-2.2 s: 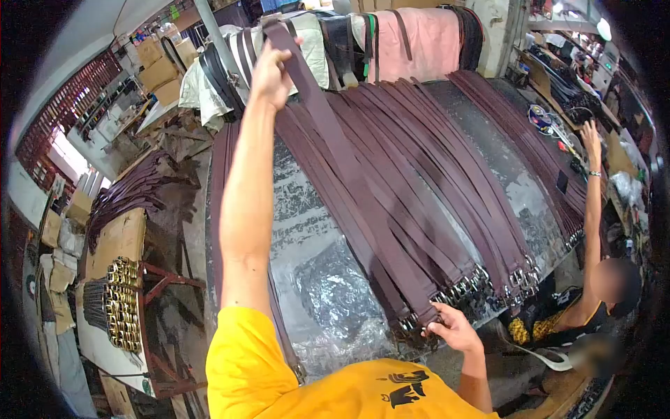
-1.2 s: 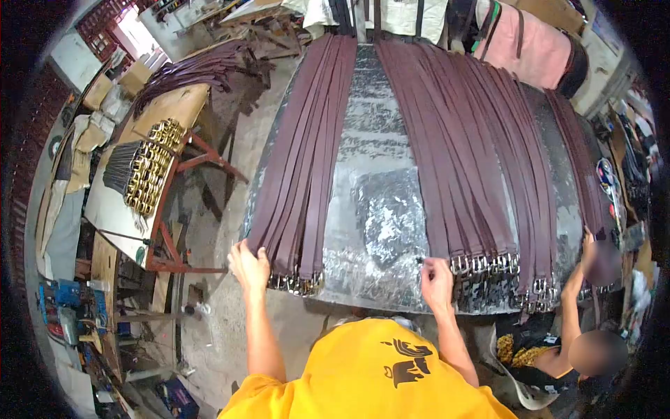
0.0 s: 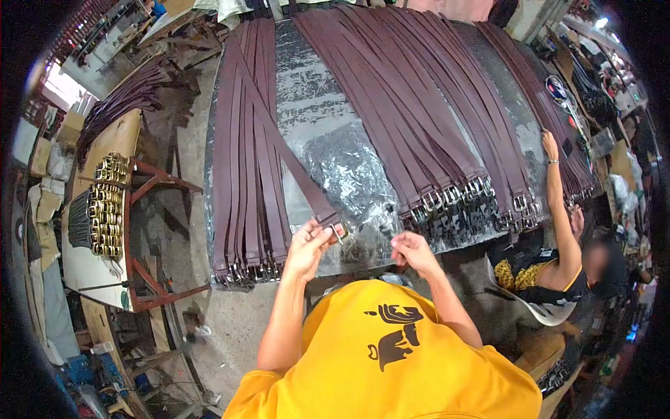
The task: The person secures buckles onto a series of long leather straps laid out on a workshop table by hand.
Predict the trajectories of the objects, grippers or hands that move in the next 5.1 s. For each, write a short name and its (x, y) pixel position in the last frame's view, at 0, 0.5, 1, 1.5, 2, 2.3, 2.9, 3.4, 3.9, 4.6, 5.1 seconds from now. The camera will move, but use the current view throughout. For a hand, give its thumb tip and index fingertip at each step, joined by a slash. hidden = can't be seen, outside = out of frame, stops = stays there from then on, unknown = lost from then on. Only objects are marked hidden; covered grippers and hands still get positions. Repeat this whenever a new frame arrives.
maroon leather belt with buckle: (270, 130) (288, 128) (287, 128) (286, 123) (292, 116) (295, 116) (298, 111) (361, 49) outside (376, 107) hidden
small black plastic hang tag: (396, 241) (383, 280) (371, 228) (365, 232) (384, 247) (388, 252) (407, 231) hidden hidden hidden hidden
left hand: (331, 230)/(329, 224) (354, 222)/(356, 217) (355, 220)/(358, 218) (353, 211)/(351, 202) (385, 233)/(370, 194) (378, 218)/(363, 189) (346, 176)/(367, 177) outside outside (341, 130)/(337, 126) (258, 253)/(242, 253)
right hand: (391, 248)/(391, 238) (377, 271)/(372, 275) (371, 233)/(363, 229) (372, 232)/(366, 235) (388, 238)/(381, 251) (385, 244)/(378, 250) (402, 237)/(396, 231) (471, 304)/(460, 290) (448, 198)/(443, 173) (430, 215)/(436, 200) (373, 227)/(373, 218)

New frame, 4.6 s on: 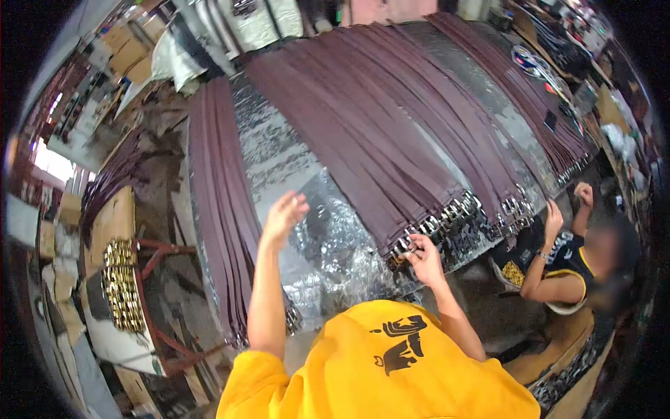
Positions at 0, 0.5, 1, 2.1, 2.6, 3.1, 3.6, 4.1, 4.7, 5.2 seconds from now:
maroon leather belt with buckle: hidden hidden (218, 229) (250, 228) (247, 236) (244, 231) (243, 231) (238, 233) (239, 233) (245, 229)
small black plastic hang tag: hidden hidden (343, 268) (377, 281) (370, 327) (352, 291) (331, 295) (326, 306) (339, 299) (359, 304)
left hand: (296, 199)/(295, 192) (256, 321)/(243, 323) (260, 313)/(247, 312) (332, 304)/(325, 291) (319, 308)/(314, 293) (314, 302)/(314, 281) (306, 302)/(310, 285) (305, 296)/(304, 287) (326, 300)/(303, 271) (330, 282)/(336, 269)
right hand: (408, 254)/(411, 238) (352, 280)/(351, 271) (345, 273)/(347, 262) (375, 285)/(374, 277) (374, 311)/(368, 298) (360, 295)/(357, 294) (332, 301)/(330, 299) (328, 304)/(327, 303) (339, 298)/(338, 301) (362, 292)/(349, 303)

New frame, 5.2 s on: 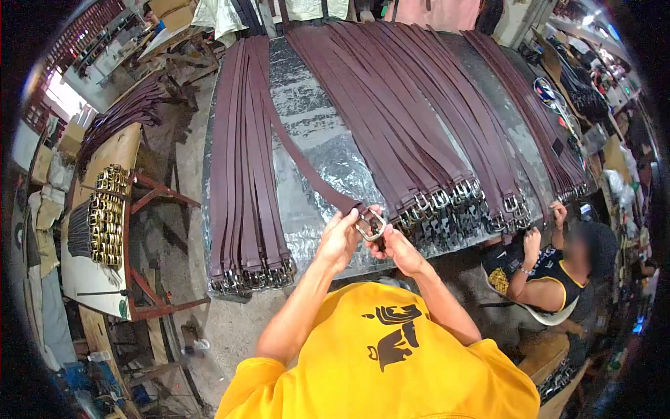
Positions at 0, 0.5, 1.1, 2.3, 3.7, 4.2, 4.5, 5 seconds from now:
maroon leather belt with buckle: (285, 140) (290, 143) (290, 153) (351, 16) hidden hidden hidden hidden
maroon leather belt with buckle: hidden hidden hidden hidden (211, 162) (211, 162) (215, 158) (252, 152)
small black plastic hang tag: hidden hidden hidden hidden hidden hidden (374, 224) (366, 267)
left hand: (356, 209)/(361, 201) (379, 227)/(347, 186) (368, 218)/(345, 192) outside (234, 267)/(219, 263) (214, 270)/(205, 268) (214, 262)/(213, 256) (301, 223)/(301, 218)
right hand: (386, 225)/(366, 239) (380, 231)/(367, 250) (374, 241)/(363, 246) (450, 253)/(443, 236) (389, 219)/(389, 215) (361, 234)/(362, 217) (369, 231)/(374, 217) (367, 268)/(358, 262)

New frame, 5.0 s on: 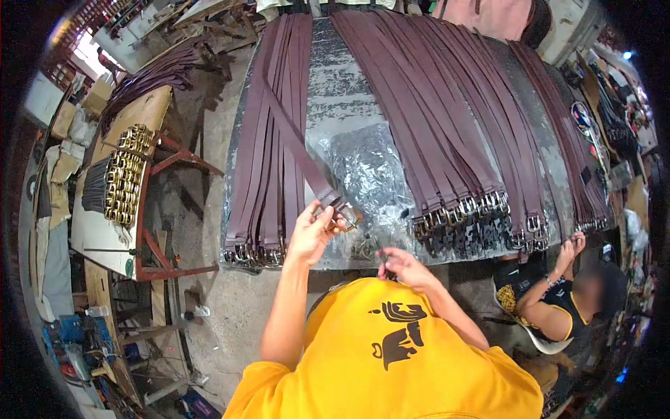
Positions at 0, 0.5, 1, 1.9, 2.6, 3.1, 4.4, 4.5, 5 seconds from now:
maroon leather belt with buckle: (287, 128) (305, 124) (304, 121) (313, 121) (340, 123) (375, 53) hidden hidden hidden
maroon leather belt with buckle: hidden hidden hidden hidden hidden hidden (247, 122) (246, 128) (263, 127)
small black plastic hang tag: (385, 263) (373, 219) (375, 227) (397, 230) hidden hidden hidden hidden hidden
left hand: (329, 209)/(330, 203) (356, 213)/(356, 208) (364, 207)/(362, 204) (394, 216)/(384, 190) (339, 120)/(355, 121) outside (254, 238)/(237, 231) (254, 237)/(237, 231) (264, 213)/(263, 204)
right hand: (387, 263)/(378, 256) (372, 225)/(367, 223) (374, 222)/(369, 220) (398, 233)/(391, 231) (442, 253)/(433, 248) (489, 278)/(478, 270) (460, 195)/(464, 185) (419, 214)/(420, 208) (380, 219)/(384, 211)

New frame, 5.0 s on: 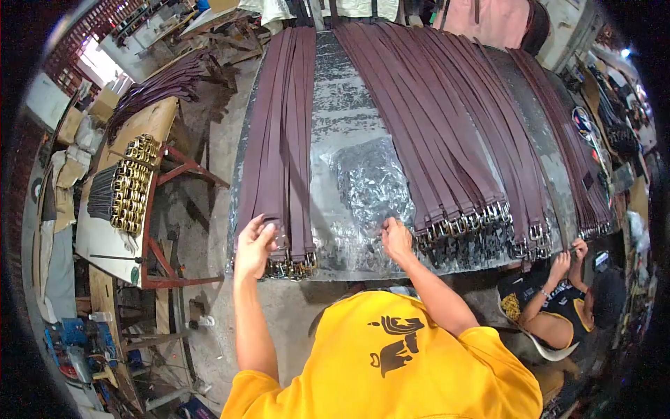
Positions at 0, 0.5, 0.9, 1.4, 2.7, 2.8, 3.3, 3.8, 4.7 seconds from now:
maroon leather belt with buckle: (269, 141) (320, 146) (323, 148) (324, 142) (322, 140) (322, 139) (326, 143) (324, 128) (360, 85)
small black plastic hang tag: hidden (377, 240) (399, 253) (408, 266) (378, 232) (381, 234) (383, 240) (397, 247) hidden
left hand: (271, 225)/(270, 217) (354, 250)/(354, 245) (355, 246)/(354, 243) (370, 232)/(371, 228) (364, 219)/(370, 219) (364, 218)/(369, 218) (383, 220)/(377, 204) (396, 223)/(380, 200) (317, 36)/(342, 39)
right hand: (383, 231)/(388, 223) (373, 247)/(380, 239) (409, 263)/(403, 256) (408, 269)/(410, 267) (382, 231)/(376, 236) (383, 231)/(377, 236) (384, 236)/(379, 236) (397, 240)/(387, 239) (483, 310)/(481, 294)

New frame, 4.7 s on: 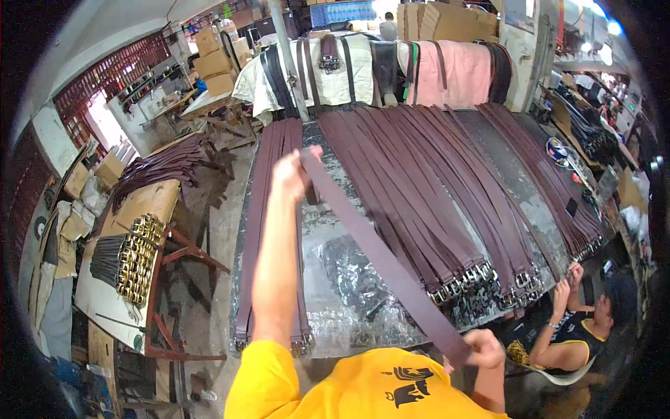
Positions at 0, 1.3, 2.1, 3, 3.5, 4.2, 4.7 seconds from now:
maroon leather belt with buckle: (330, 194) (411, 203) (411, 226) (387, 222) hidden hidden hidden
maroon leather belt with buckle: hidden hidden hidden hidden (244, 247) (249, 244) (302, 243)
left hand: (295, 149)/(315, 149) (360, 157)/(349, 158) (429, 259)/(410, 259) (361, 272)/(356, 265) (246, 340)/(232, 337) (268, 319)/(268, 310) (348, 316)/(345, 308)
right hand: (460, 364)/(454, 351) (468, 314)/(464, 307) (488, 349)/(484, 342) (441, 281)/(445, 275) (398, 299)/(402, 288) (371, 310)/(378, 294) (394, 321)/(392, 317)

